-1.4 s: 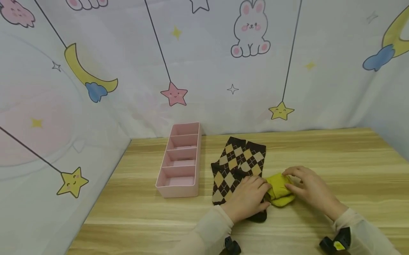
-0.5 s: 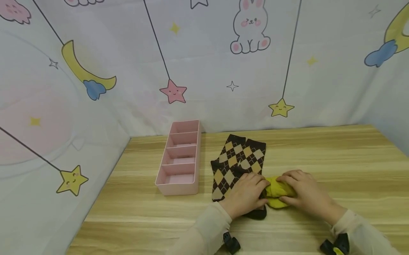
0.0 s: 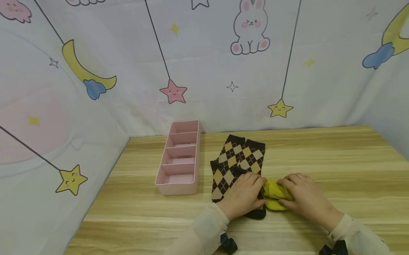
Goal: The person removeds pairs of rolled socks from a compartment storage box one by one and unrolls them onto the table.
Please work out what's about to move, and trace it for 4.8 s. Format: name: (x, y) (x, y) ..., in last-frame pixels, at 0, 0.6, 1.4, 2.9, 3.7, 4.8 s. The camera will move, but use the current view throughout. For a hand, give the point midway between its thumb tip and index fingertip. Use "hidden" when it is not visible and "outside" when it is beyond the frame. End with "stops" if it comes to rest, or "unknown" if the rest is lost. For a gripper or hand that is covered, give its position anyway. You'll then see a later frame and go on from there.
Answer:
yellow sock with bear motif: (276, 196) (276, 198) (278, 193) (277, 188) (277, 188) (278, 185)
yellow sock with bear motif: (275, 189) (274, 190) (272, 181) hidden hidden hidden
left hand: (262, 189) (264, 206) (265, 210) (265, 206) (265, 206) (265, 210)
right hand: (273, 190) (274, 191) (273, 177) (272, 172) (274, 170) (278, 159)

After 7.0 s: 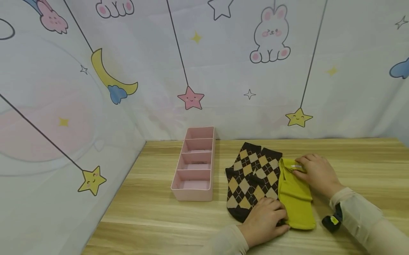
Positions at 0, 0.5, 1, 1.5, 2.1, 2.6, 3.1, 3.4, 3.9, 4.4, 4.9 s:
left hand: (283, 222) (283, 222) (283, 222) (283, 223) (283, 224) (284, 224) (284, 223) (284, 222) (285, 224) (285, 224) (292, 221)
right hand: (290, 165) (291, 163) (293, 160) (295, 157) (292, 154) (291, 153) (290, 153) (294, 149) (296, 157) (295, 158) (301, 154)

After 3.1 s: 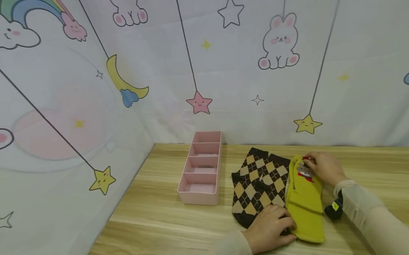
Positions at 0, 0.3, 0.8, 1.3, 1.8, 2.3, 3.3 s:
yellow sock with bear motif: (305, 200) (305, 200) (305, 200) (306, 200) (312, 198) (328, 200) (339, 204)
left hand: (291, 231) (291, 230) (292, 232) (292, 232) (299, 229) (319, 233) (333, 241)
right hand: (298, 159) (302, 156) (304, 164) (303, 165) (310, 161) (320, 161) (325, 165)

